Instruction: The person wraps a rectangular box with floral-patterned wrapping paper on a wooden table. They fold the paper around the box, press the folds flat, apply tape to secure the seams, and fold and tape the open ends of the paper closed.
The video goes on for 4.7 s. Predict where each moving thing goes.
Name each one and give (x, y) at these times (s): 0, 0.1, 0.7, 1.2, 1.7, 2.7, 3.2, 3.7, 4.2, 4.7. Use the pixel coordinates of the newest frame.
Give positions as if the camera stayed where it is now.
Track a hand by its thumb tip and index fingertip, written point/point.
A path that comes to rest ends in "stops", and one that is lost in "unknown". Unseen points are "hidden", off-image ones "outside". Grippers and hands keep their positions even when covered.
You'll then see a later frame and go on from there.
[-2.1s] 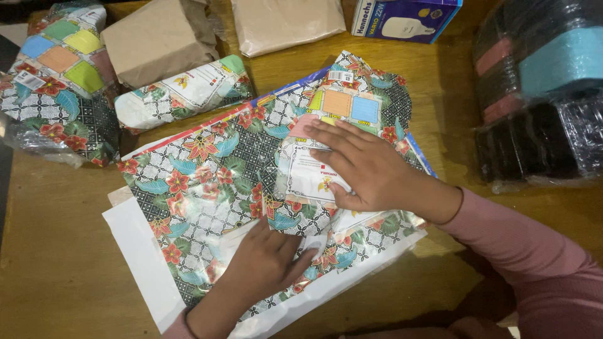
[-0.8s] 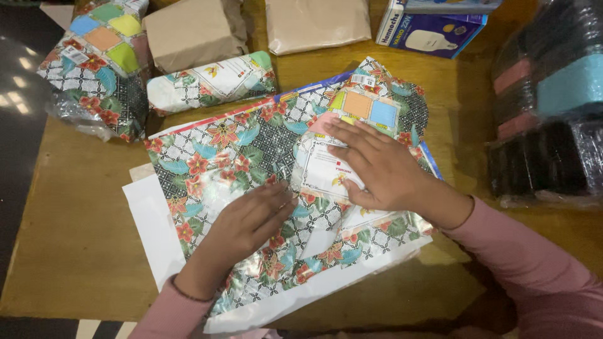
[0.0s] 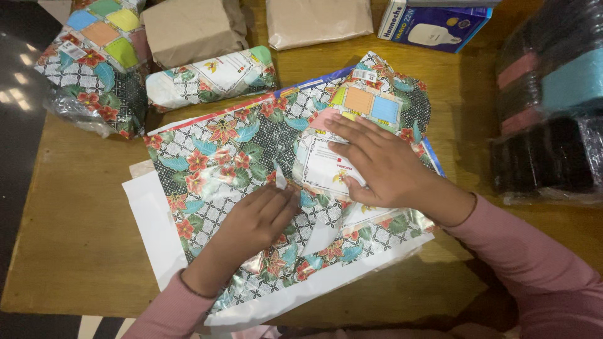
left hand: (288, 212)/(295, 192) (286, 212)/(295, 193) (297, 208)/(302, 198) (300, 198)/(302, 187) (309, 204)/(300, 189) (337, 228)/(315, 202) (309, 209)/(294, 202) (275, 187)/(272, 167) (300, 213)/(278, 160) (266, 203)/(250, 166)
right hand: (348, 179)/(334, 145) (348, 178)/(335, 144) (349, 178)/(335, 146) (351, 176)/(337, 143) (351, 175)/(338, 142) (348, 179)/(337, 142) (348, 179)/(337, 141) (344, 178)/(336, 142) (337, 194)/(335, 142) (336, 193)/(333, 141)

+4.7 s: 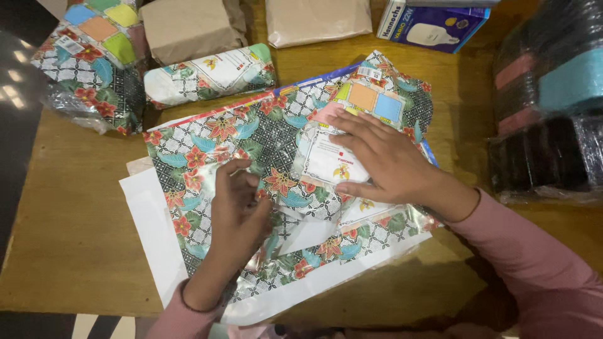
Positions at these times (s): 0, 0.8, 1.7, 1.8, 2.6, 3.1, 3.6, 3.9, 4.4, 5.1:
left hand: (265, 200)/(250, 163) (266, 208)/(225, 155) (237, 193)/(224, 159) (232, 194)/(225, 167) (238, 190)/(239, 156) (241, 196)/(246, 163) (252, 203)/(231, 177) (300, 266)/(279, 225) (308, 257)/(301, 227) (293, 236)/(298, 212)

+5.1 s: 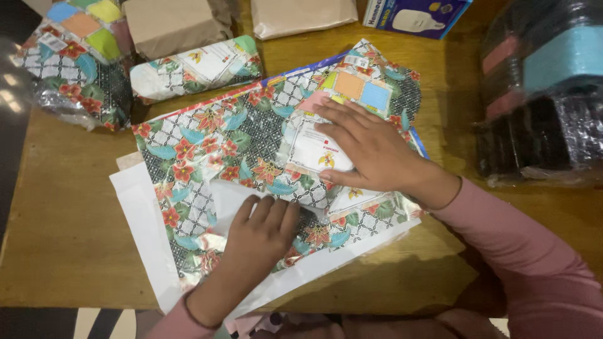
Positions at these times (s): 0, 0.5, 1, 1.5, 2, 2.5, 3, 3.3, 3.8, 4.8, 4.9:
left hand: (286, 225)/(290, 202) (278, 210)/(280, 199) (282, 206)/(277, 207) (284, 237)/(283, 212) (309, 246)/(303, 227) (297, 216)/(289, 212) (287, 202)/(287, 186) (269, 195)/(274, 186) (259, 173)/(259, 156) (308, 212)/(317, 211) (307, 209)/(316, 202)

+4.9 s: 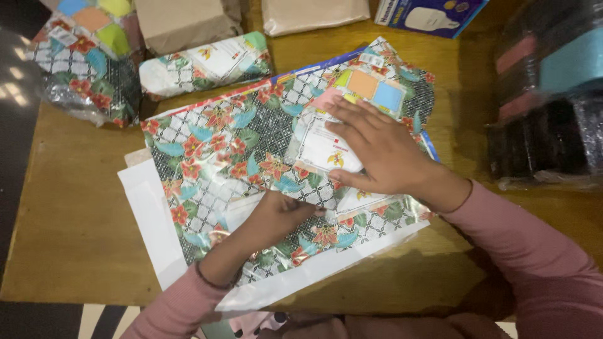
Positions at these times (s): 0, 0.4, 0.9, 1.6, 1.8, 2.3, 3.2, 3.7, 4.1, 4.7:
left hand: (314, 209)/(324, 202) (301, 201)/(306, 185) (245, 197)/(205, 157) (255, 191)/(244, 155) (255, 190)/(243, 154) (257, 190)/(250, 150) (273, 197)/(225, 159) (266, 188)/(206, 145) (271, 188)/(238, 145) (277, 195)/(230, 148)

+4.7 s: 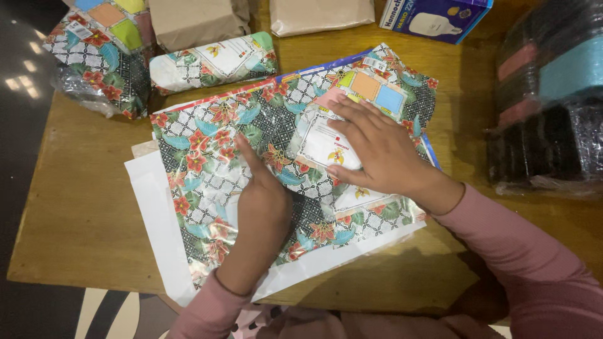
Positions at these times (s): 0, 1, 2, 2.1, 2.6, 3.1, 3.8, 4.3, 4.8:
left hand: (278, 191)/(234, 143) (287, 170)/(274, 148) (285, 192)/(288, 188) (288, 196)/(291, 188) (285, 192)/(283, 193) (298, 201)/(290, 192) (273, 178)/(267, 167) (266, 165)/(276, 148) (290, 162)/(262, 137)

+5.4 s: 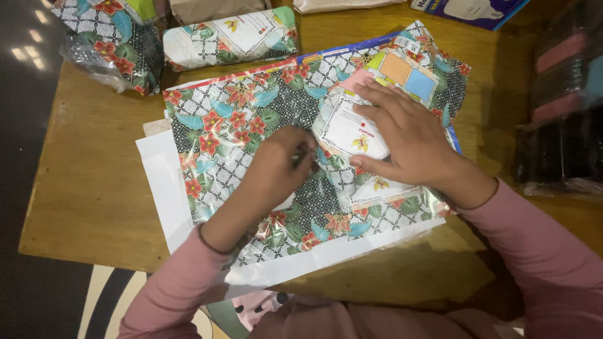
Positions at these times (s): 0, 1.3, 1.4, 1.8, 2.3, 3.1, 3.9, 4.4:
box partly wrapped in floral paper: (382, 107) (384, 106) (384, 106) (384, 107) (385, 107) (403, 104) (407, 110) (404, 112)
left hand: (309, 157)/(310, 150) (330, 171)/(330, 169) (323, 167)/(326, 166) (303, 163)/(314, 162) (313, 147)/(317, 151) (318, 128)/(316, 115) (356, 111)/(351, 114) (356, 104)/(347, 104)
right hand: (352, 160)/(359, 107) (352, 162)/(359, 108) (351, 161)/(359, 107) (351, 160)/(358, 107) (351, 160)/(360, 106) (346, 149)/(370, 101) stops

